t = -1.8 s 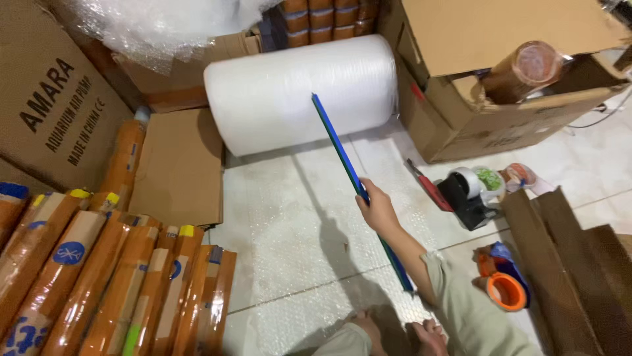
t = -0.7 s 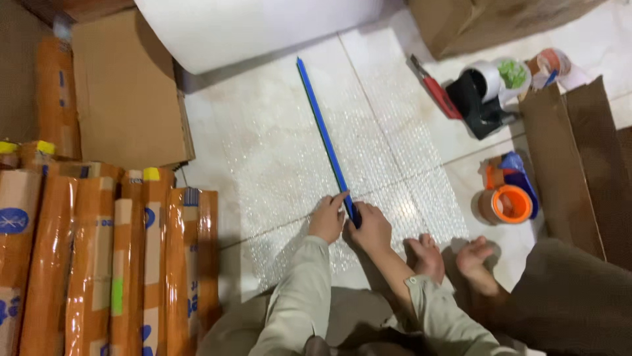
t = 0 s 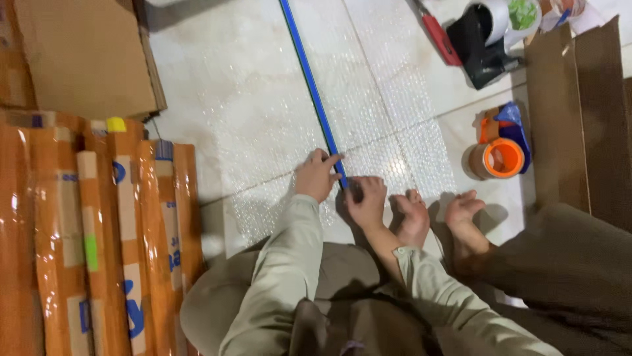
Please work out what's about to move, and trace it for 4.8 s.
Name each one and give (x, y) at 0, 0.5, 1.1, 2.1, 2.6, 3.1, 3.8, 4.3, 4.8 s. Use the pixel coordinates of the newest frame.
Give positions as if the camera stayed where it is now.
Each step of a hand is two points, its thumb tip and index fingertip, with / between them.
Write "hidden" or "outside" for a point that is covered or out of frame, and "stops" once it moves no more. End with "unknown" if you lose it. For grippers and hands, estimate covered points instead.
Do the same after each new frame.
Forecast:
long blue and green rod: (312, 89) (319, 111) (320, 110) (322, 112) (316, 97) (324, 117) (318, 117) stops
red utility knife: (437, 35) (437, 35) (437, 35) (437, 35) (437, 35) outside outside outside outside
left hand: (339, 177)/(341, 159) (339, 174)/(340, 158) (340, 175)/(339, 162) (341, 176)/(340, 161) (341, 171)/(340, 151) (331, 144)/(327, 132) (215, 32)/(183, 16) stops
right hand: (348, 192)/(351, 181) (356, 188)/(354, 191) (360, 188)/(356, 190) (367, 184)/(356, 185) (369, 171)/(365, 175) (433, 42)/(438, 16) outside (201, 3)/outside outside

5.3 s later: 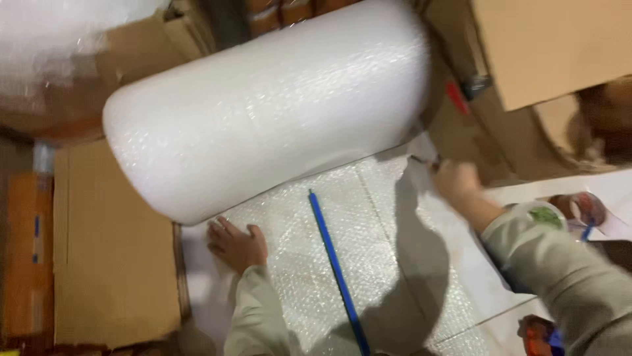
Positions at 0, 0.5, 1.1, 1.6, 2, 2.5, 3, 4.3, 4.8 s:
red utility knife: (434, 165) (462, 209) (463, 216) stops
clear bubble wrap sheet: (351, 277) (336, 272) (345, 298) (347, 309) (347, 337) (361, 337) (358, 305) (347, 298) (347, 298)
left hand: (250, 230)/(219, 220) (255, 236)/(229, 224) outside outside outside outside (310, 329)/(293, 306) unknown
right hand: (445, 177)/(436, 168) (461, 242)/(453, 226) (451, 317)/(449, 308) (441, 331)/(442, 321) (435, 330)/(432, 310) (430, 233)/(411, 211) (453, 351)/(445, 331) outside outside

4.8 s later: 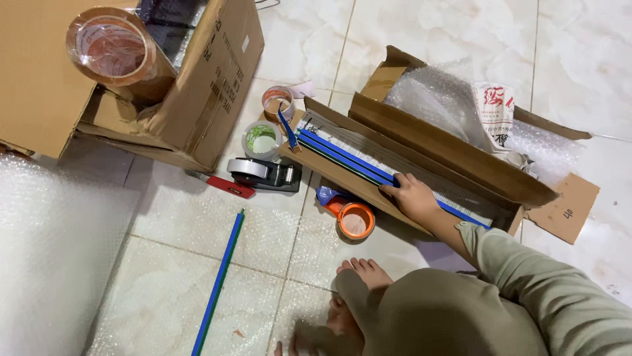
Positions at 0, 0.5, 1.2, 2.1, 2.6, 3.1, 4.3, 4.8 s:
long blue and green rod: (216, 292) (216, 292) (216, 292) (216, 292) (216, 292) (216, 292) (219, 292) (258, 317)
long blue and green rod: (387, 178) (390, 180) (367, 171) (285, 338) (288, 339) (289, 327) (285, 347) (283, 346)
right hand: (392, 193)/(383, 189) (395, 193)/(394, 172) (371, 187)/(364, 171) (294, 331)/(286, 330) (297, 325)/(292, 320) (299, 318)/(295, 319) (225, 275)/(214, 279) (268, 295)/(261, 294)

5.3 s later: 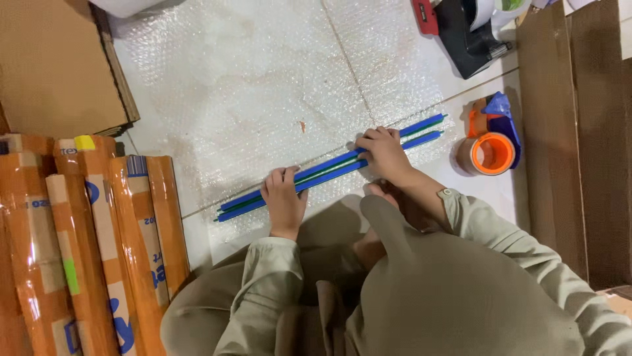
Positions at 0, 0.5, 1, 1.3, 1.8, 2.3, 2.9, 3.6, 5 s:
left hand: (305, 192)/(297, 171) (307, 193)/(299, 174) (309, 192)/(302, 173) (311, 192)/(303, 174) (314, 191)/(301, 176) (314, 194)/(300, 179) (311, 196)/(299, 180) (312, 195)/(300, 181) (317, 197)/(302, 179)
right hand: (359, 155)/(358, 152) (360, 168)/(356, 154) (363, 164)/(363, 153) (369, 167)/(360, 153) (366, 168)/(355, 152) (364, 171)/(353, 155) (363, 172)/(349, 158) (362, 173)/(347, 159) (360, 175)/(350, 163)

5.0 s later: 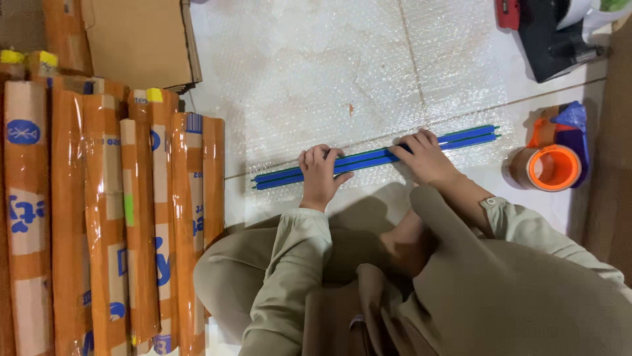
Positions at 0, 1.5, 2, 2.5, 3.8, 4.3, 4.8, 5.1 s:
clear bubble wrap sheet: (355, 84) (355, 84) (355, 84) (355, 84) (354, 78) (352, 67) (351, 60) (354, 55)
left hand: (351, 176)/(341, 157) (352, 173)/(342, 158) (352, 173)/(342, 157) (353, 172)/(343, 156) (365, 162)/(363, 162) (362, 160)/(359, 158) (359, 156)/(356, 158) (358, 154)/(354, 155)
right hand: (399, 163)/(392, 149) (485, 136)/(493, 122) (488, 135)/(495, 121) (425, 144)/(429, 136) (396, 161)/(398, 154) (398, 149)/(398, 153) (396, 156)/(397, 151) (397, 167)/(397, 154)

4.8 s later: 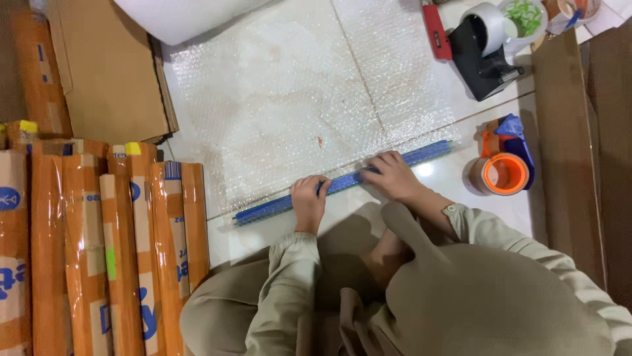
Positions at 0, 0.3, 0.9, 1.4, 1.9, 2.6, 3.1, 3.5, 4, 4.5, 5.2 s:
left hand: (330, 182)/(328, 184) (330, 179)/(326, 182) (329, 179)/(327, 174) (316, 196)/(315, 179) (315, 192)/(311, 186) (311, 194)/(303, 187) (310, 191)/(306, 186) (339, 192)/(342, 174) (340, 192)/(342, 173) (327, 196)/(334, 174) (258, 211)/(249, 202)
right hand: (364, 178)/(365, 173) (365, 188)/(364, 176) (366, 178)/(363, 170) (363, 177)/(362, 168) (360, 174)/(361, 168) (365, 185)/(367, 162) (367, 184)/(366, 164) (369, 182)/(367, 162) (404, 173)/(391, 154) (365, 182)/(356, 169) (362, 182)/(353, 168)

